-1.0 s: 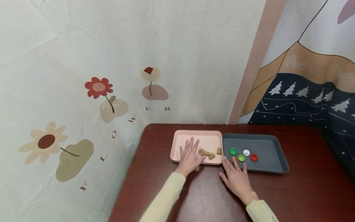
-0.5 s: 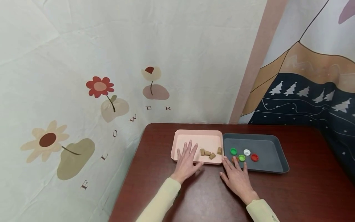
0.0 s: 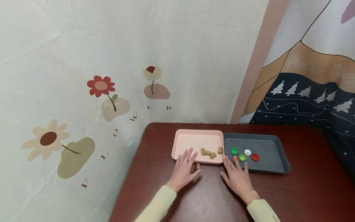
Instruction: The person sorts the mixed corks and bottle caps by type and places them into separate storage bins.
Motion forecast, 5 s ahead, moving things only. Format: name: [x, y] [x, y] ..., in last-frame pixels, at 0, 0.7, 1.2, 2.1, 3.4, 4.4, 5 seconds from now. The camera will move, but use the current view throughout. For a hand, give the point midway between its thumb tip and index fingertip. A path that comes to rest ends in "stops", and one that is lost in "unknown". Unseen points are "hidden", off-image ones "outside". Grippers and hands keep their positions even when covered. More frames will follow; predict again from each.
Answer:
small tan cork: [198, 166] hidden hidden hidden hidden [194, 149] [195, 149]
left hand: [194, 162] [199, 173] [199, 175] [194, 174] [195, 173] [190, 151] [192, 149]

